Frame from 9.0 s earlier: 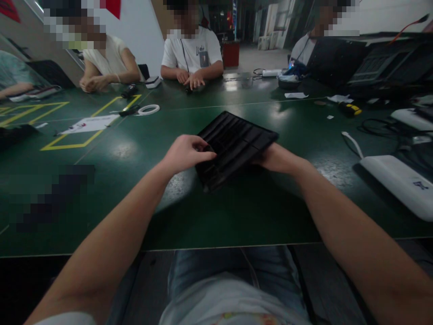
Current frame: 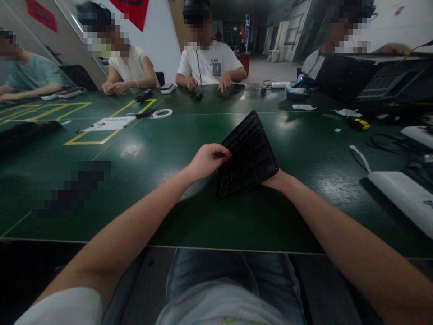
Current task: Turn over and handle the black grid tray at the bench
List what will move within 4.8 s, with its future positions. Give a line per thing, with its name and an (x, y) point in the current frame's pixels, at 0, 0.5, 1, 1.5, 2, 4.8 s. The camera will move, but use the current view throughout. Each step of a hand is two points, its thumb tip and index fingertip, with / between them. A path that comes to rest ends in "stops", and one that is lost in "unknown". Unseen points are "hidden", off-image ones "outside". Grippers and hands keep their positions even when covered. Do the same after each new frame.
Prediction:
black grid tray: (246, 158) (247, 157) (248, 159) (170, 139) (199, 143) (249, 157)
small black mouse-like device: hidden hidden hidden (322, 140) (286, 148) hidden
left hand: (225, 160)/(230, 158) (222, 155)/(224, 149) (236, 166)/(233, 157) (174, 143)/(157, 148) (196, 147)/(184, 151) (227, 159)/(228, 159)
right hand: (242, 165)/(232, 162) (241, 165)/(230, 158) (241, 167)/(232, 162) (318, 146)/(326, 133) (283, 153)/(284, 147) (244, 157)/(238, 150)

